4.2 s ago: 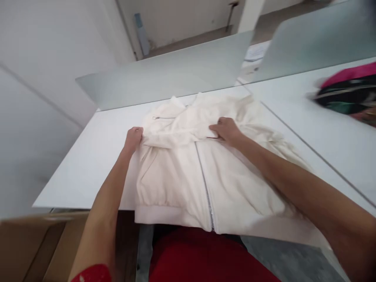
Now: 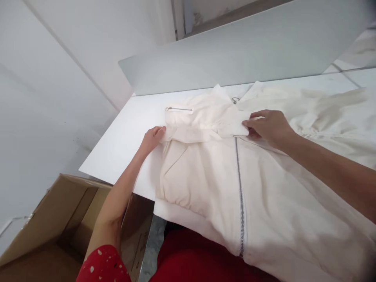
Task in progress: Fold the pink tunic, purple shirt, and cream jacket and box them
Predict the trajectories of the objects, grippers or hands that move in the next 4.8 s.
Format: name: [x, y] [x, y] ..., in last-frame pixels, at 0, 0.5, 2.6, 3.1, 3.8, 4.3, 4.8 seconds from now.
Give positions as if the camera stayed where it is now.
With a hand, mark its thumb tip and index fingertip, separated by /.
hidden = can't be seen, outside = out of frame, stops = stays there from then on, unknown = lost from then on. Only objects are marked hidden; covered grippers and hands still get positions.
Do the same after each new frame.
cream zip jacket: [247, 176] [246, 173] [267, 141] [256, 103] [235, 119] [238, 112] [247, 114]
left hand: [163, 128]/[164, 133] [165, 135]/[167, 131] [160, 150]/[176, 143] [188, 67]/[185, 75] [188, 93]/[187, 92] [184, 83]/[185, 84] [196, 84]/[196, 81]
right hand: [242, 124]/[248, 118] [216, 132]/[216, 119] unknown

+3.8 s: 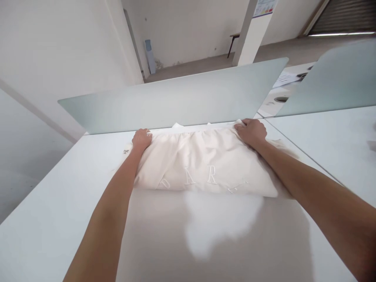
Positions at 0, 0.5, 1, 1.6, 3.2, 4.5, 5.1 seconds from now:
cream zip jacket: [200, 161] [201, 155] [209, 158] [210, 157] [206, 152] [205, 194] [203, 196]
left hand: [149, 135]/[149, 132] [143, 126]/[145, 126] [154, 129]/[155, 125] [175, 132]/[175, 128] [192, 141]/[191, 136] [169, 152]/[169, 148] [161, 155]/[163, 153]
right hand: [236, 127]/[236, 127] [245, 113]/[244, 116] [258, 127]/[261, 128] [269, 140]/[273, 144] [255, 150]/[267, 152] [234, 155]/[226, 140] [222, 155]/[216, 144]

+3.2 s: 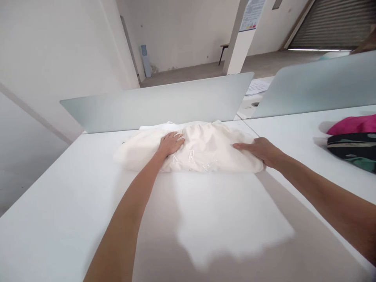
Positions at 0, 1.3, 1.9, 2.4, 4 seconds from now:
cream zip jacket: [194, 148] [193, 183] [191, 185] [194, 182] [198, 183]
left hand: [183, 139]/[182, 136] [163, 148]/[163, 145] [156, 150]/[157, 149] [157, 139]/[159, 140] [176, 149]/[186, 149]
right hand: [232, 145]/[241, 147] [216, 149]/[210, 138] [207, 150]/[202, 141] [219, 138]/[216, 138] [269, 189]/[281, 194]

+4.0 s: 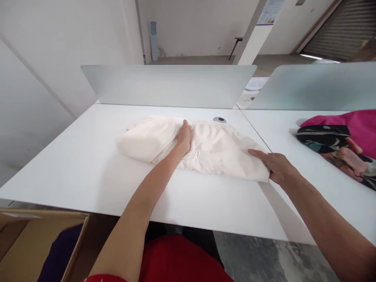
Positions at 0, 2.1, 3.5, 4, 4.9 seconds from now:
cream zip jacket: [197, 149] [143, 149] [152, 138] [149, 139] [155, 140]
left hand: [184, 121]/[191, 123] [113, 130]/[122, 138] [122, 142]/[125, 137] [117, 130]/[118, 127] [138, 135]/[126, 131]
right hand: [248, 152]/[255, 156] [121, 124]/[131, 127] [163, 160]/[181, 143] [171, 158]/[178, 141] [167, 141]/[183, 130]

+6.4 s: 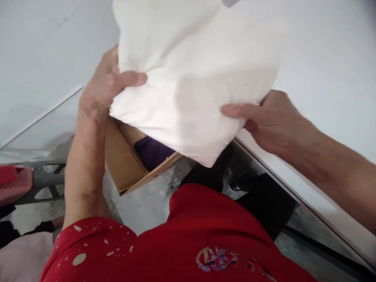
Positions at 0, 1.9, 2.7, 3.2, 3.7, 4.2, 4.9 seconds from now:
cream zip jacket: [194, 78] [137, 112] [145, 109] [156, 105] [176, 105] stops
left hand: [151, 85]/[155, 55] [133, 112]/[133, 111] [148, 109]/[146, 100] [151, 105]/[146, 100] unknown
right hand: [220, 112]/[219, 95] [159, 125]/[155, 123] [210, 125]/[195, 112] [251, 121]/[238, 115] outside unknown

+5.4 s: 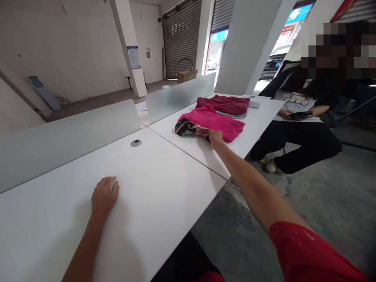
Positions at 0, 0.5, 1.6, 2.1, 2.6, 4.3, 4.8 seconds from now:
pink tunic: [215, 119] [216, 125] hidden hidden [137, 207] [150, 186] [124, 211]
black floral garment: [196, 132] [190, 138] [198, 141] stops
left hand: [115, 182]/[116, 179] [115, 183]/[117, 180] [115, 184]/[117, 181] [119, 179]/[121, 176] [107, 190]/[122, 186] [124, 205]/[115, 187] [49, 248]/[56, 228]

